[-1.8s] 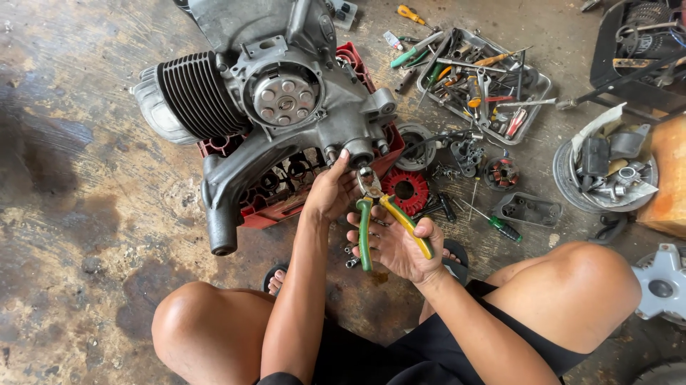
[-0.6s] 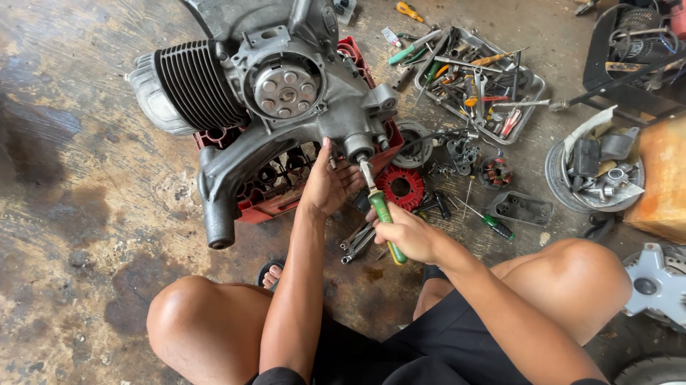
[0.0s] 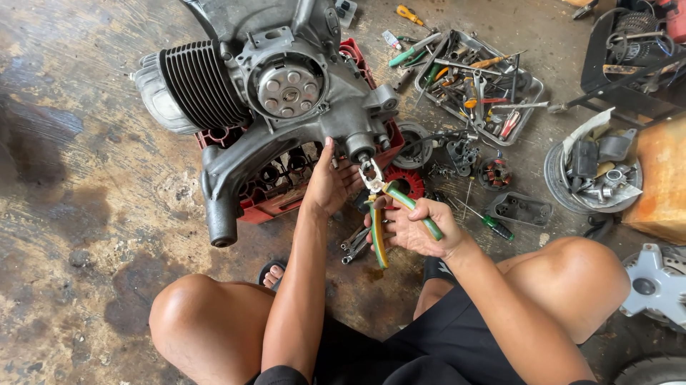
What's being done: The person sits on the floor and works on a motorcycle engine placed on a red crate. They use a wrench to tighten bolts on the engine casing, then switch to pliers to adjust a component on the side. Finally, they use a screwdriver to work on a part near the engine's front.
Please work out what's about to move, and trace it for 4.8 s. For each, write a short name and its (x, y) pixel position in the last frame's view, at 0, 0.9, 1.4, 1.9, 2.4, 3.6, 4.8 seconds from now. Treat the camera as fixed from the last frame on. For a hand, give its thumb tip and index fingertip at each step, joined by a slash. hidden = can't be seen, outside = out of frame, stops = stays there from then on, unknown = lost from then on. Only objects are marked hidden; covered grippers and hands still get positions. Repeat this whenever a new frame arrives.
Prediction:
green and yellow pliers: (385, 201) (384, 204) (388, 205) (393, 213) (402, 227) (403, 209) (320, 237)
small metal nut: (364, 160) (362, 162) (365, 161) (364, 165) (367, 187) hidden (330, 218)
left hand: (327, 138)/(357, 158) (333, 143)/(355, 162) (336, 143)/(357, 162) (355, 169)/(366, 176) (368, 186)/(377, 183) (325, 206)/(324, 216) (311, 200)/(311, 197)
right hand: (414, 216)/(374, 203) (406, 220)/(374, 212) (382, 222)/(374, 208) (395, 242)/(378, 214) (430, 252)/(398, 232) (398, 206)/(397, 198) (317, 258)/(324, 246)

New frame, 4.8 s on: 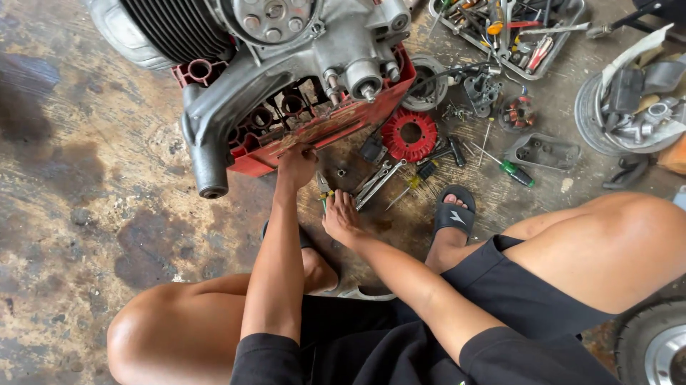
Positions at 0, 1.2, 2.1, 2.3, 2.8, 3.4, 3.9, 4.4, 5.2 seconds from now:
long screwdriver with grey and yellow handle: hidden (503, 97) outside outside outside outside outside outside outside
left hand: (314, 153)/(315, 150) (462, 136)/(458, 134) (425, 92)/(430, 85) (386, 110)/(391, 103) (300, 82)/(295, 67) (311, 76)/(314, 66) (289, 72)/(292, 62) (305, 87)/(301, 78) (301, 87)/(300, 82)
right hand: (325, 216)/(331, 203) (489, 121)/(496, 121) (466, 0)/outside (414, 17)/(411, 3) outside outside (335, 41)/(337, 39) (329, 49)/(332, 47) (326, 50)/(328, 47)

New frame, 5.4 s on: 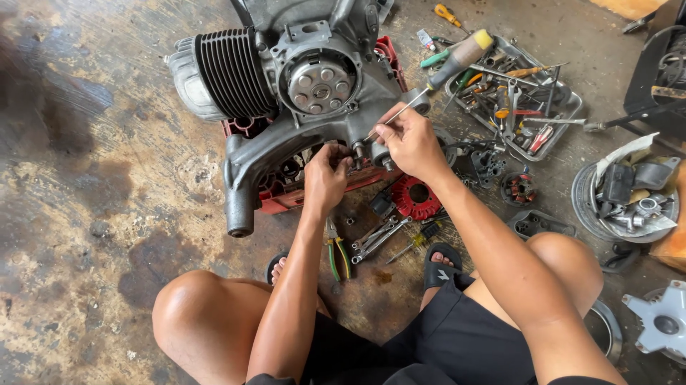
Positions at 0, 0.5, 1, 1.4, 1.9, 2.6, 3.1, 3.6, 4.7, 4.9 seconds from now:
long screwdriver with grey and yellow handle: (431, 86) (425, 103) (417, 115) (404, 112) (441, 88) (436, 83) (433, 81) (429, 86) (411, 103) (408, 103)
right hand: (378, 126)/(379, 124) (377, 137)/(376, 136) (372, 148)/(371, 143) (371, 148)/(368, 146) (385, 128)/(384, 123) (380, 125)/(378, 122) (379, 128)/(377, 123) (379, 135)/(377, 129) (376, 146)/(372, 141) (376, 146)/(372, 142)

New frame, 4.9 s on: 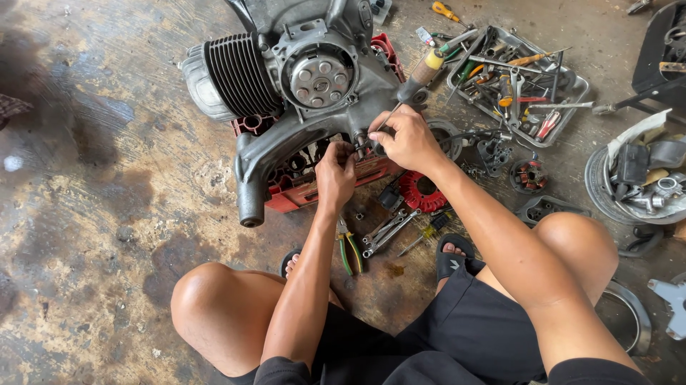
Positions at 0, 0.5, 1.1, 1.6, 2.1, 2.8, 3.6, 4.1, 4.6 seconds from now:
long screwdriver with grey and yellow handle: (404, 95) (418, 75) (482, 91) (583, 100) (580, 127) (584, 118) (525, 74) (517, 76) (509, 71)
thin metal ring: hidden (352, 158) (424, 175) hidden hidden hidden hidden hidden hidden
left hand: (354, 154)/(351, 149) (356, 159)/(353, 156) (401, 191)/(401, 185) (438, 195)/(435, 191) (485, 187)/(478, 184) (481, 185)/(476, 183) (414, 147)/(409, 143) (420, 147)/(417, 143) (421, 146)/(419, 142)
right hand: (376, 138)/(372, 135) (382, 126)/(376, 122) (452, 112)/(452, 103) (576, 109)/(566, 101) (555, 171)/(553, 162) (548, 150)/(557, 133) (470, 98)/(470, 91) (458, 106)/(471, 96) (455, 107)/(466, 98)

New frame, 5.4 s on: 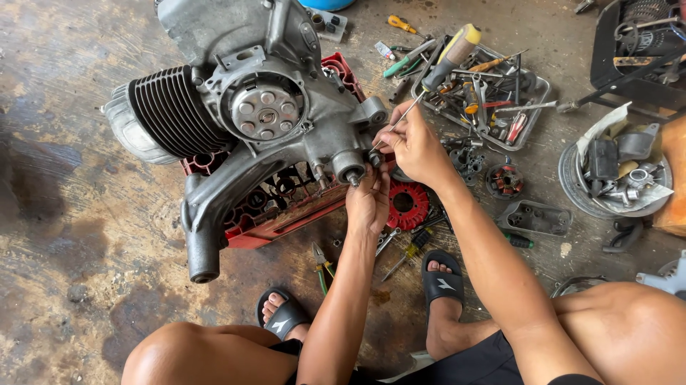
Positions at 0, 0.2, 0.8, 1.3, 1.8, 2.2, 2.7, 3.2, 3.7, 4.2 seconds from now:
long screwdriver with grey and yellow handle: (428, 87) (423, 93) (425, 99) (439, 99) (458, 108) (521, 95) (579, 110) (579, 108) (572, 95) (445, 72)
left hand: (368, 167)/(371, 164) (366, 167)/(370, 163) (364, 166)/(368, 163) (365, 166)/(368, 164) (369, 167)/(367, 166) (399, 185)/(404, 183) (436, 201)/(428, 202) (454, 199)/(448, 199) (434, 197)/(432, 201) (375, 184)/(374, 190)
right hand: (386, 133)/(395, 123) (383, 135)/(392, 125) (383, 136)/(391, 125) (388, 136)/(396, 124) (388, 139)/(396, 127) (447, 139)/(451, 122) (483, 153)/(485, 147) (488, 171)/(489, 169) (487, 145)/(488, 141) (398, 108)/(397, 90)

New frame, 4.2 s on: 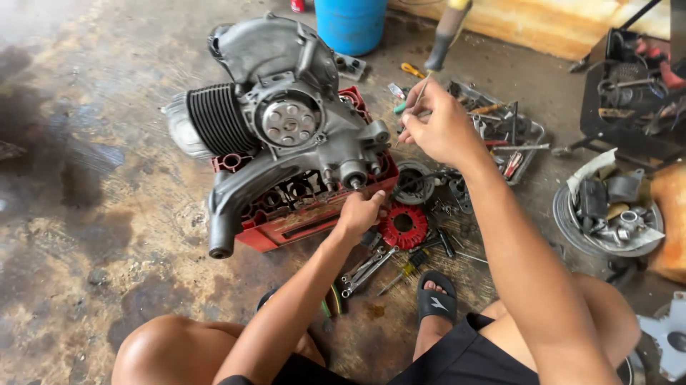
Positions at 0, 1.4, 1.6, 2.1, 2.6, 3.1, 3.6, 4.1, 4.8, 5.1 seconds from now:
long screwdriver with grey and yellow handle: (432, 70) (372, 122) (380, 124) (435, 184) (350, 244) stops
left hand: (384, 193)/(383, 200) (308, 153)/(275, 104) (310, 155)/(274, 106) (357, 226)/(355, 217) (330, 253)/(323, 255) (359, 253)/(354, 250) (387, 250)/(386, 239) (385, 241)/(383, 233) (390, 232)/(389, 224) (424, 198)/(422, 193)
right hand: (408, 119)/(408, 105) (357, 144)/(349, 139) (362, 144)/(355, 139) (419, 192)/(417, 189) (349, 262)/(350, 259) (368, 253)/(372, 246) (420, 222)/(420, 222) (415, 214)/(414, 215) (415, 210)/(414, 213) (443, 165)/(444, 166)

